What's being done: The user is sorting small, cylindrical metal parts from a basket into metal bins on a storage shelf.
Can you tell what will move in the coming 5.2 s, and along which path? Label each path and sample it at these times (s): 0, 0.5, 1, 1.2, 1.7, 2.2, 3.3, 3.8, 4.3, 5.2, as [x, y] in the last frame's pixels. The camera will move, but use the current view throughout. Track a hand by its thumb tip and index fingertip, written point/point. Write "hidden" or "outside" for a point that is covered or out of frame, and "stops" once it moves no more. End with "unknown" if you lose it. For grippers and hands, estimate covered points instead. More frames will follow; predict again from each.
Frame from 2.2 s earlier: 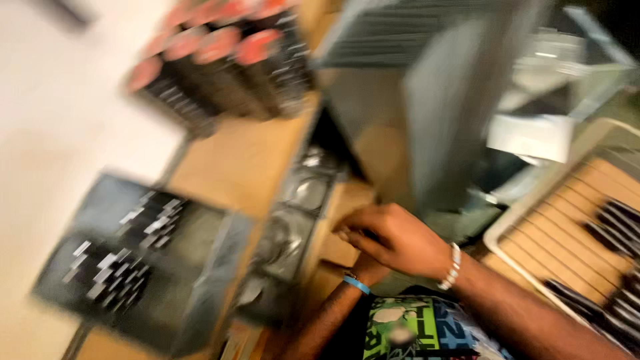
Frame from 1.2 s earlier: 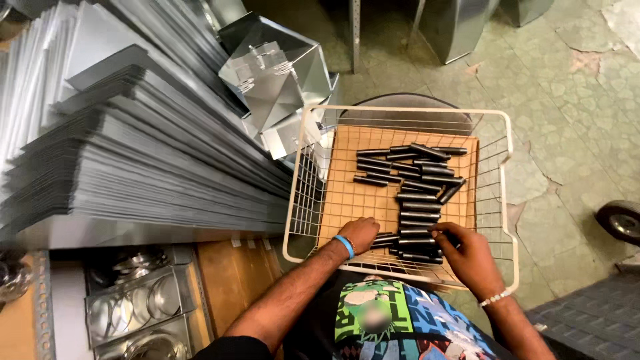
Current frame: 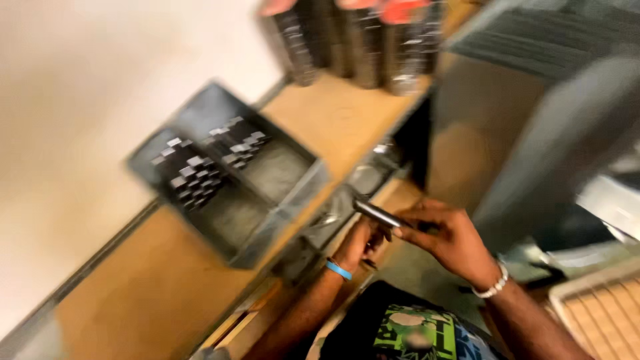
black threaded metal pipe: [378, 214] [256, 123] hidden hidden hidden hidden hidden hidden hidden hidden
black threaded metal pipe: hidden hidden hidden hidden outside outside [393, 193] [253, 138] hidden hidden
left hand: [372, 211]/[386, 236] [323, 230]/[341, 268] [366, 222]/[375, 254] [418, 240]/[416, 259] [587, 343]/[580, 332] outside/[564, 354] [392, 199]/[380, 152] [272, 134]/[265, 127] [276, 131]/[259, 133] [471, 215]/[467, 201]
right hand: [391, 230]/[390, 216] [255, 131]/[260, 133] [279, 137]/[263, 128] [390, 179]/[374, 168] outside outside [486, 208]/[477, 197] [401, 171]/[393, 163] [411, 138]/[400, 131] [554, 216]/[557, 199]

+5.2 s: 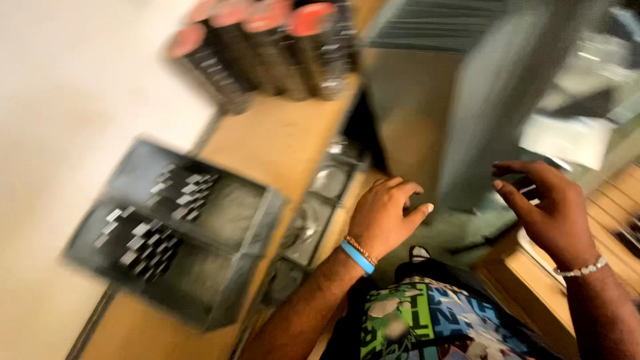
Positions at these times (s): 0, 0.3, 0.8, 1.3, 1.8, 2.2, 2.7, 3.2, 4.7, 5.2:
black threaded metal pipe: [585, 313] [585, 313] [585, 313] [594, 292] [511, 246] [279, 241] [166, 184] hidden hidden hidden
left hand: [428, 208]/[421, 195] [530, 259]/[525, 239] [563, 303]/[565, 294] [558, 279]/[560, 282] [500, 246]/[504, 237] [316, 253]/[304, 216] [210, 197]/[188, 187] [199, 202]/[175, 212] [620, 326]/[619, 310] [598, 316]/[588, 303]
right hand: [498, 186]/[496, 169] [638, 253]/outside outside outside [565, 253]/[562, 228] [417, 223]/[409, 205] [346, 173]/[332, 162] [323, 144]/[311, 138] outside outside

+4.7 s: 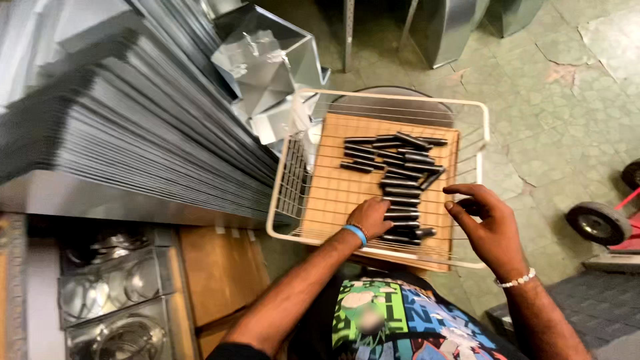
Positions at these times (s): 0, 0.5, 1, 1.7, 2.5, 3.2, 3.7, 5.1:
black threaded metal pipe: [400, 218] [400, 218] [387, 204] [113, 330] outside hidden hidden hidden
left hand: [391, 222]/[387, 211] [390, 218]/[383, 213] [379, 204]/[374, 204] outside outside outside outside [313, 222]/[307, 208]
right hand: [447, 205]/[447, 189] [469, 202]/[466, 187] [390, 186]/[387, 169] [147, 277]/[144, 277] outside outside [210, 188]/[206, 180] [366, 203]/[361, 185]

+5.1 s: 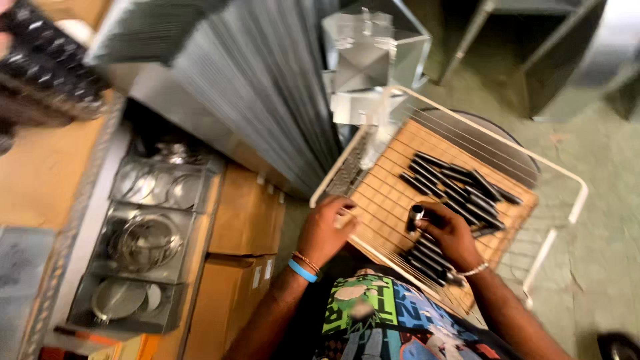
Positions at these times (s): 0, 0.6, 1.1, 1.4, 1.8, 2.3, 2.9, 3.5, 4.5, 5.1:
black threaded metal pipe: [414, 218] [211, 238] outside hidden hidden hidden hidden hidden hidden outside
black threaded metal pipe: hidden hidden hidden hidden hidden hidden hidden [442, 241] [355, 202] outside
left hand: [355, 222]/[356, 206] [211, 280]/[197, 261] outside outside outside outside [92, 220]/[92, 203] [340, 189]/[342, 180] [309, 233]/[300, 191] outside
right hand: [410, 227]/[414, 208] [222, 227]/[215, 227] [153, 206]/[147, 210] [109, 178]/[106, 185] [98, 169]/[94, 174] [143, 172]/[136, 172] [388, 160]/[387, 150] [433, 256]/[436, 246] [375, 198]/[368, 182] [168, 246]/[154, 234]

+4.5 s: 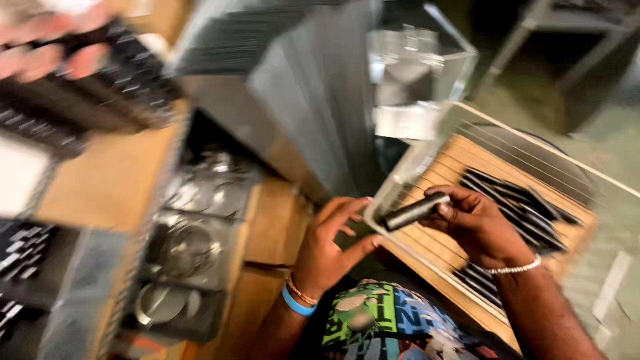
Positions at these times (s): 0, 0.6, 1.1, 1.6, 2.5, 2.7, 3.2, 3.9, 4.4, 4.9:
black threaded metal pipe: [413, 212] outside outside [23, 343] hidden hidden hidden hidden hidden outside
black threaded metal pipe: hidden hidden hidden hidden hidden hidden [490, 261] [478, 257] [363, 221] [160, 248]
left hand: [380, 239]/[371, 199] [73, 323]/[54, 323] [8, 347]/outside [77, 347]/[65, 337] [200, 216]/[195, 201] [298, 211]/[293, 193] [454, 226]/[453, 211] [433, 228]/[429, 215] [358, 243]/[354, 213] [164, 267]/[158, 267]
right hand: [435, 209]/[426, 193] [237, 247]/[221, 235] [176, 218]/[166, 224] [158, 210]/[149, 218] [299, 189]/[293, 181] [403, 191]/[400, 175] [492, 274]/[483, 257] [480, 279]/[476, 263] [383, 212]/[380, 193] [245, 220]/[232, 218]

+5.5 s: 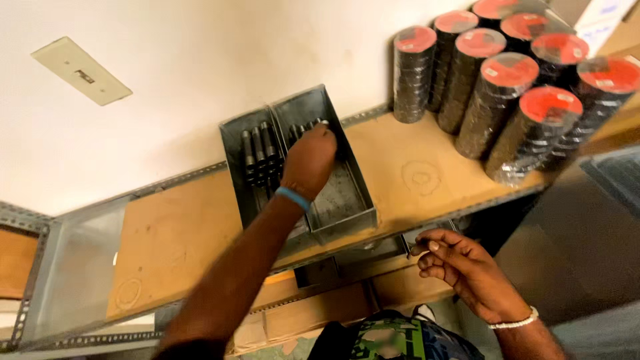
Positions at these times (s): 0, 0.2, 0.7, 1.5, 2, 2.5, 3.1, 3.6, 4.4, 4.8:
left hand: [322, 148]/[325, 151] [328, 142]/[332, 146] [341, 153]/[327, 145] outside outside outside outside outside [278, 191]/[285, 189] [286, 197]/[288, 186]
right hand: [434, 247]/[418, 241] [435, 240]/[421, 232] [435, 249]/[423, 244] outside outside outside outside outside/[455, 336] [390, 248]/[380, 241] [391, 250]/[383, 243]

